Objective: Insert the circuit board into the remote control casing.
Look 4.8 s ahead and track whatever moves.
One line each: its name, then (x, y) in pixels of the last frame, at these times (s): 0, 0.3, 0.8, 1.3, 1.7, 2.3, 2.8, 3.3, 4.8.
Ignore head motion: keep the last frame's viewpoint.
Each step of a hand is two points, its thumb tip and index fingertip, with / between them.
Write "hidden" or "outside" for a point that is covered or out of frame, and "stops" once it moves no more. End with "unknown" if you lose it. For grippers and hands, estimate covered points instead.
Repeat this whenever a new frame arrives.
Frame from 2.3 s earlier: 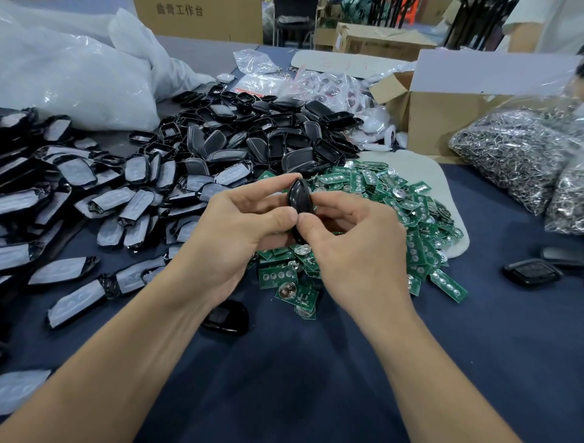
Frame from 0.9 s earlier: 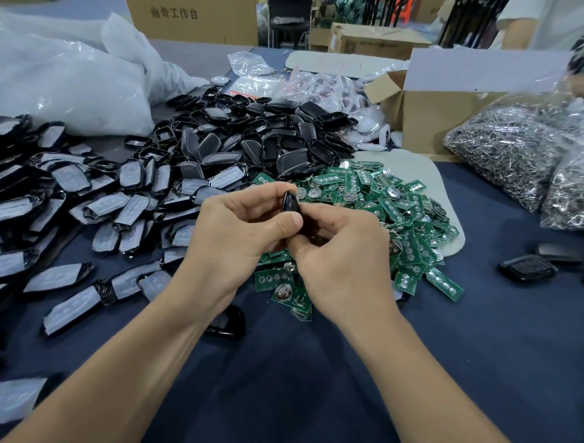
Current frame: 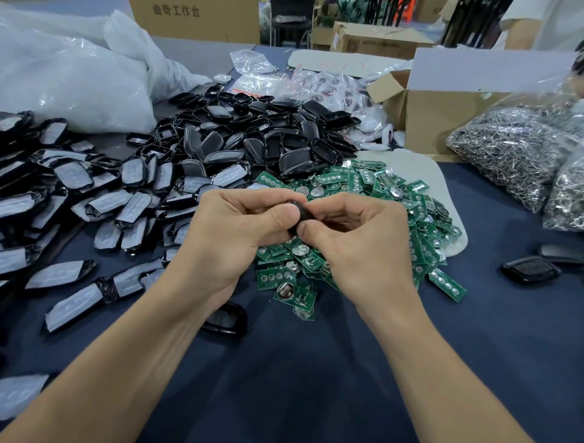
assembled black remote key fob: (298, 216) (297, 218) (309, 212) (305, 219) (313, 206) (298, 205) (295, 203) (293, 212) (370, 204)
left hand: (295, 212)/(300, 200) (291, 209)/(301, 203) (288, 216)/(292, 192) (295, 228)/(302, 201) (303, 224)/(307, 201) (300, 218)/(309, 203) (301, 214)/(315, 203) (299, 221)/(301, 193) (302, 220)/(308, 202)
right hand: (296, 224)/(299, 209) (293, 225)/(296, 213) (309, 215)/(306, 194) (303, 226)/(300, 202) (309, 219)/(309, 194) (308, 222)/(305, 196) (310, 218)/(309, 192) (307, 217)/(305, 199) (365, 225)/(365, 207)

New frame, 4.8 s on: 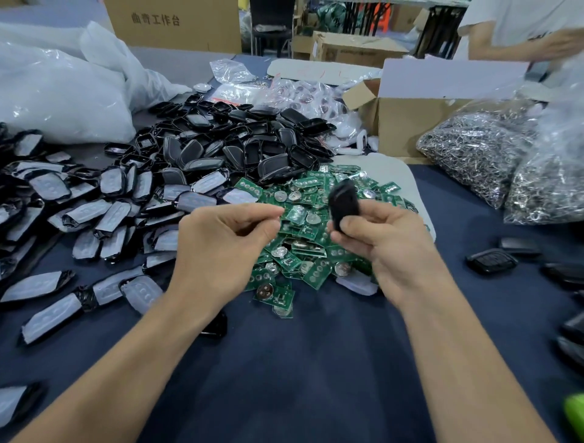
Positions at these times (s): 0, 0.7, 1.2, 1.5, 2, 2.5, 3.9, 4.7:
assembled black remote key fob: (344, 206) (491, 222) stops
green circuit board: hidden hidden hidden (316, 218) (328, 229) (330, 221) (337, 208) (335, 216)
black casing back shell: hidden hidden hidden hidden hidden (272, 144) (298, 215) (302, 221)
left hand: (279, 222)/(283, 204) (218, 217)/(212, 186) (226, 205)/(216, 158) (262, 168)/(270, 142) (263, 178)/(277, 174) (264, 163)/(279, 133) (290, 222)/(292, 205) (294, 225)/(301, 210)
right hand: (339, 225)/(338, 208) (272, 238)/(283, 196) (316, 209)/(302, 197) (303, 225)/(302, 206) (308, 234)/(303, 228) (316, 228)/(315, 208) (338, 209)/(345, 201) (338, 205)/(330, 219)

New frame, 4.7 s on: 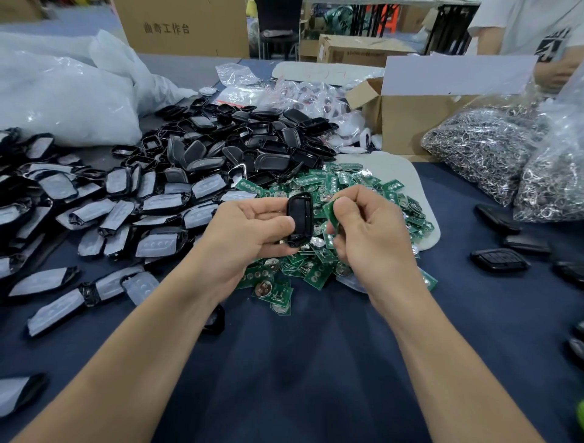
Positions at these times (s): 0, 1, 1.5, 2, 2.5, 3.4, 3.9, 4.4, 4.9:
green circuit board: (332, 213) (327, 210) (308, 223) (305, 231) (304, 232) (303, 231) (304, 225) stops
black casing back shell: (300, 219) (302, 227) (293, 229) (296, 232) (298, 233) (297, 233) (301, 227) stops
left hand: (292, 223)/(299, 207) (296, 230)/(299, 213) (290, 219)/(301, 211) (295, 222)/(307, 213) (293, 224)/(304, 215) (299, 239)/(304, 212) (298, 236)/(299, 208) (304, 241)/(308, 221) (302, 241)/(310, 228)
right hand: (335, 202)/(327, 216) (332, 205)/(336, 192) (318, 220)/(325, 213) (313, 218)/(316, 210) (312, 218)/(317, 218) (307, 221)/(311, 219) (306, 213)/(313, 202) (306, 216)/(308, 213) (304, 227)/(305, 219)

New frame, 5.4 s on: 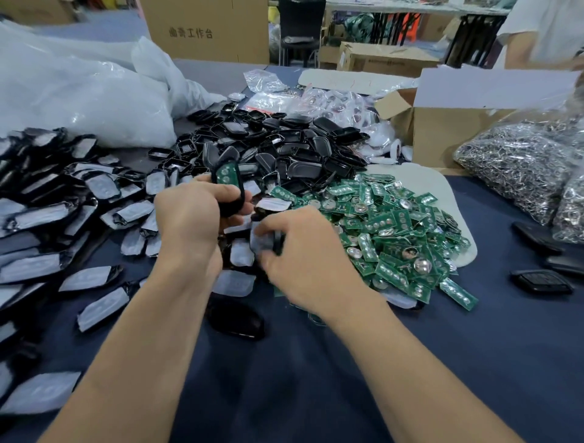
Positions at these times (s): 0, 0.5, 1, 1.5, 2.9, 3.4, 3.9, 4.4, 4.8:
green circuit board: (229, 181) (217, 177) (291, 203) (310, 209) (301, 195) (342, 226) (328, 202) (307, 207) (313, 215)
black casing back shell: (229, 188) (219, 184) (290, 210) (310, 216) (300, 201) (340, 226) (327, 203) (307, 212) (312, 219)
black casing front cover with gray button pad: (264, 241) (273, 243) (349, 219) (348, 219) (338, 204) (352, 205) (366, 206) (358, 233) (365, 237)
left hand: (231, 197)/(233, 185) (224, 191)/(223, 181) (291, 219)/(293, 215) (314, 225)/(315, 219) (308, 209)/(306, 198) (343, 233)/(348, 218) (336, 215)/(340, 197) (303, 214)/(315, 212) (312, 220)/(313, 223)
right hand: (262, 250)/(253, 240) (275, 248)/(257, 240) (369, 222)/(358, 212) (365, 220)/(361, 210) (359, 219)/(361, 222) (360, 207)/(359, 218) (375, 208)/(345, 207) (366, 214)/(338, 218) (366, 217)/(339, 213)

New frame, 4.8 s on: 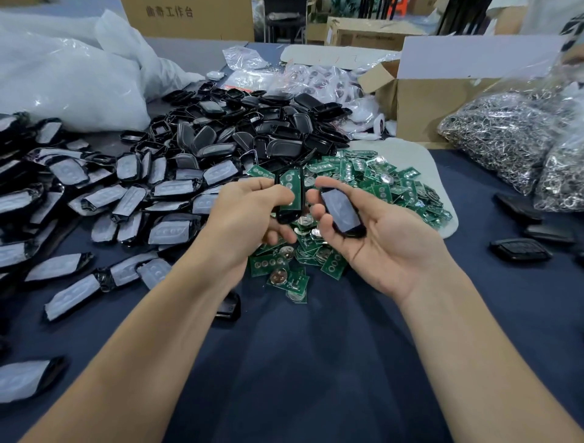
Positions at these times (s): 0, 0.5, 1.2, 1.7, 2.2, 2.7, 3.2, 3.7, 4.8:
green circuit board: (290, 191) (304, 200) (309, 200) (310, 203) hidden hidden hidden hidden hidden
black casing back shell: (289, 195) (304, 202) (307, 203) (308, 206) (322, 206) (331, 204) (306, 191) stops
black casing front cover with gray button pad: (342, 211) (345, 201) (328, 207) (327, 208) (328, 204) (335, 201) (311, 189) stops
left hand: (289, 197)/(290, 200) (300, 209)/(295, 208) (306, 208)/(301, 206) (308, 211)/(299, 207) (328, 217)/(328, 202) (332, 222)/(334, 209) (307, 207)/(309, 192) (311, 209)/(315, 176) (307, 214)/(313, 185)
right hand: (344, 191)/(316, 188) (346, 185)/(338, 169) (329, 192)/(330, 184) (329, 193)/(330, 185) (320, 194)/(334, 182) (320, 189)/(338, 179) (311, 213)/(316, 186) (311, 219)/(318, 191) (316, 220)/(319, 195)

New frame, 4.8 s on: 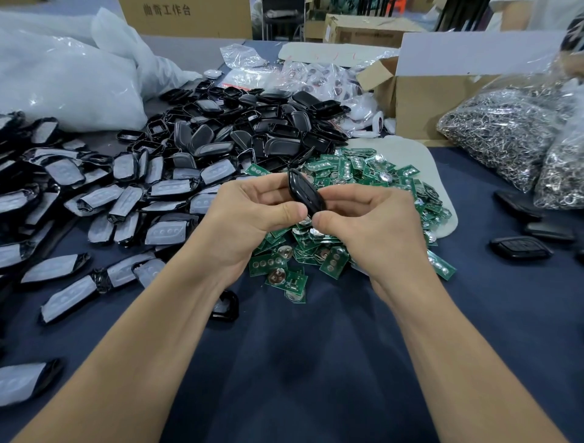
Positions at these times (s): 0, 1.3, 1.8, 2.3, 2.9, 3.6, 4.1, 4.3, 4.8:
black casing back shell: (304, 195) (315, 198) (312, 212) (312, 212) (311, 207) (319, 225) (327, 209) (315, 211) (310, 204)
black casing front cover with gray button pad: (309, 193) (319, 195) (311, 209) (314, 205) (312, 203) (320, 221) (332, 205) (317, 207) (316, 201)
left hand: (305, 214)/(310, 184) (312, 214)/(316, 177) (295, 189)/(298, 198) (295, 190)/(299, 189) (296, 178)/(301, 177) (314, 191)/(301, 212) (323, 222)/(320, 179) (312, 213)/(311, 177) (308, 209)/(302, 175)
right hand: (314, 219)/(317, 194) (308, 223)/(322, 202) (318, 227)/(321, 206) (316, 215)/(320, 199) (323, 199)/(325, 188) (312, 211)/(311, 202) (328, 194)/(322, 193) (316, 203)/(314, 194) (316, 219)/(314, 190)

